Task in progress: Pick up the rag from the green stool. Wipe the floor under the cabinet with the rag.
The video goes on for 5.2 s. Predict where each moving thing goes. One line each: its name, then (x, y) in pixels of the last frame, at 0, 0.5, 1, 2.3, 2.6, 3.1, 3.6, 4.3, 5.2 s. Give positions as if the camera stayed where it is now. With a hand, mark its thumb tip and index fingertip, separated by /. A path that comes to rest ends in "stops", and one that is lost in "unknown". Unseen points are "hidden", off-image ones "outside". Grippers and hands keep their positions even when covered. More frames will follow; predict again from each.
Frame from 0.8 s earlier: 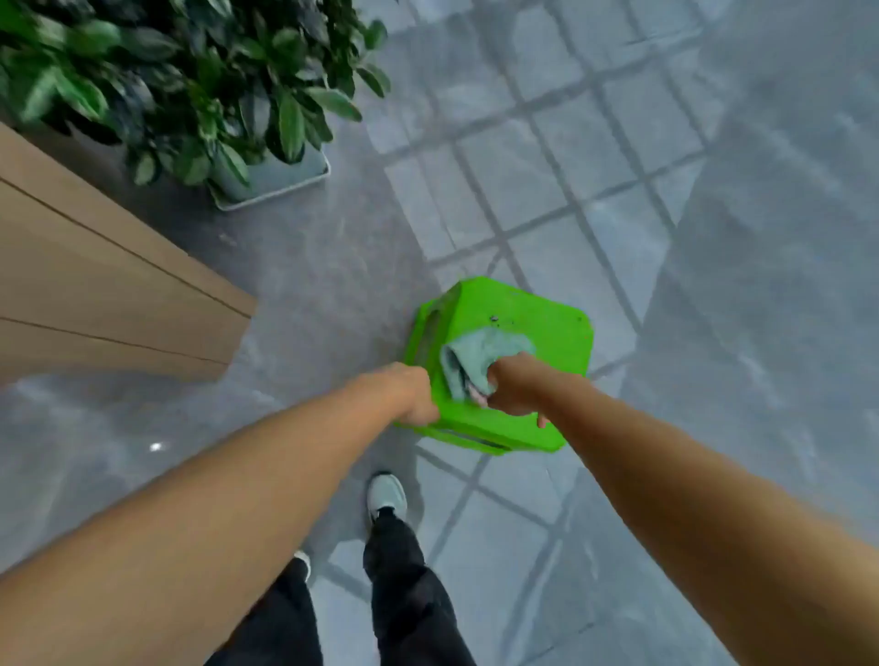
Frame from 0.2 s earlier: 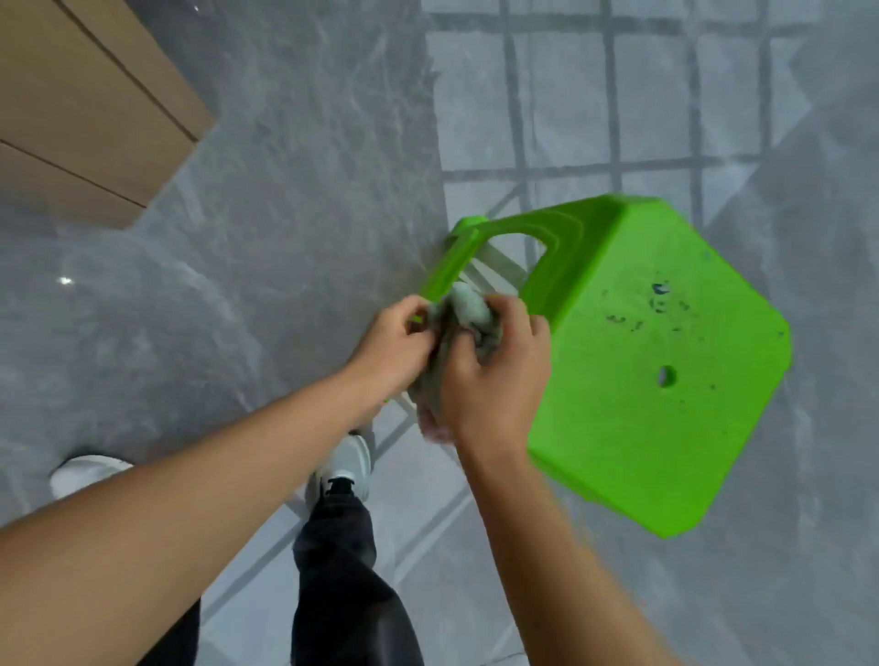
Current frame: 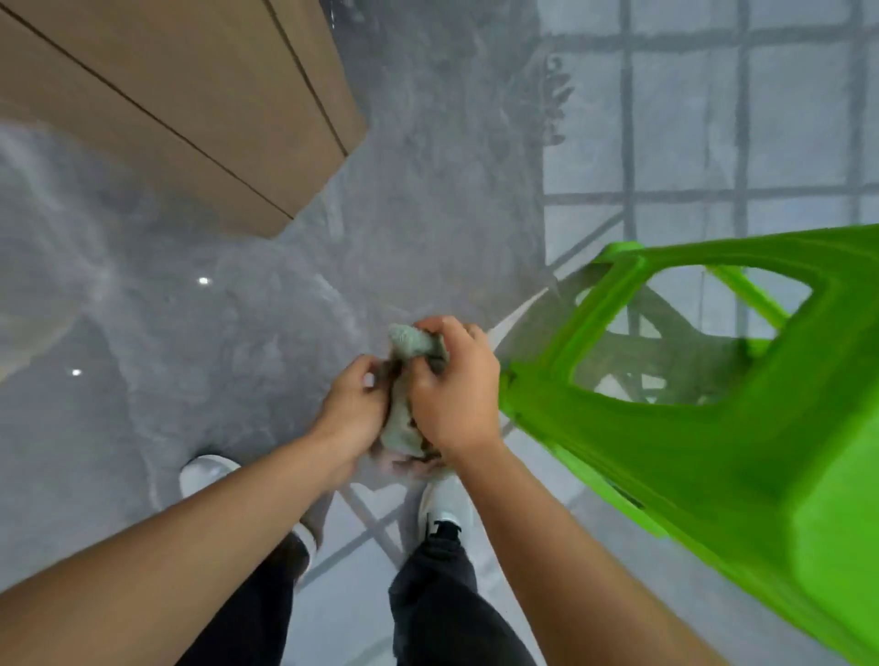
green and pink rag: (408, 395) (334, 249) (307, 274) (302, 259) (290, 281) (324, 219) (262, 270) (183, 223) (182, 245)
left hand: (392, 375)/(397, 383) (289, 282)/(252, 271) (273, 315)/(236, 295) (272, 314)/(233, 293) (275, 317)/(237, 295) (272, 314)/(233, 294) (185, 298)/(131, 292) stops
right hand: (420, 366)/(412, 336) (325, 248)/(335, 202) (303, 288)/(294, 248) (283, 289)/(299, 228) (303, 301)/(278, 266) (316, 245)/(306, 198) (250, 304)/(244, 260) (135, 249)/(170, 205) (169, 280)/(145, 232)

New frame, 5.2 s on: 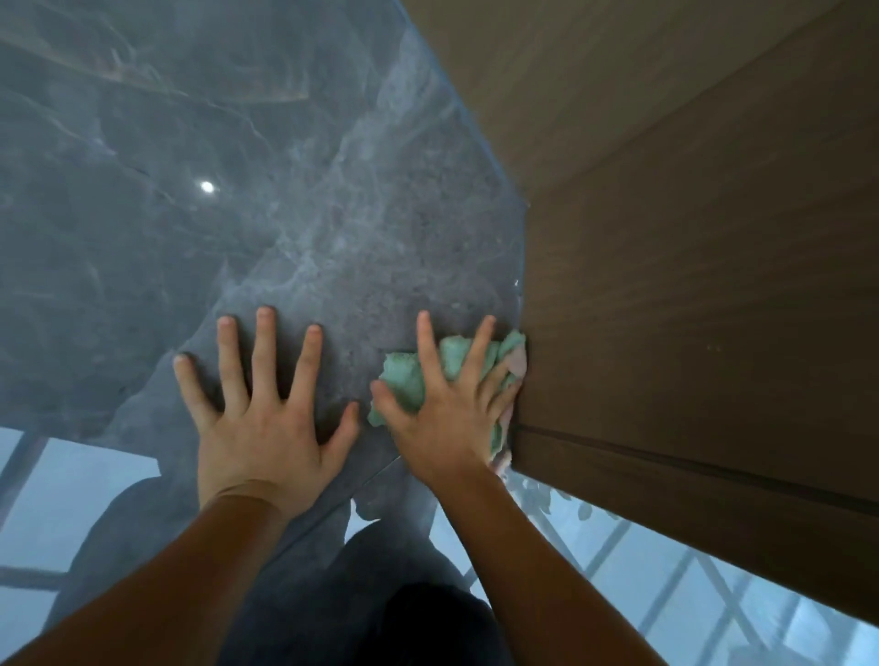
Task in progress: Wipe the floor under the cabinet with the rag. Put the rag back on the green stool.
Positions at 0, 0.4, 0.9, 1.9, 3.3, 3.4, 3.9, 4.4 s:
green and pink rag: (450, 378) (476, 286) (432, 165) (469, 320) outside outside hidden hidden
left hand: (348, 404)/(303, 328) (343, 406)/(301, 332) (343, 405)/(301, 330) (354, 401)/(308, 328) outside outside unknown
right hand: (375, 379)/(429, 309) (418, 291)/(453, 232) (362, 175)/(393, 112) (391, 344)/(443, 278) outside outside unknown

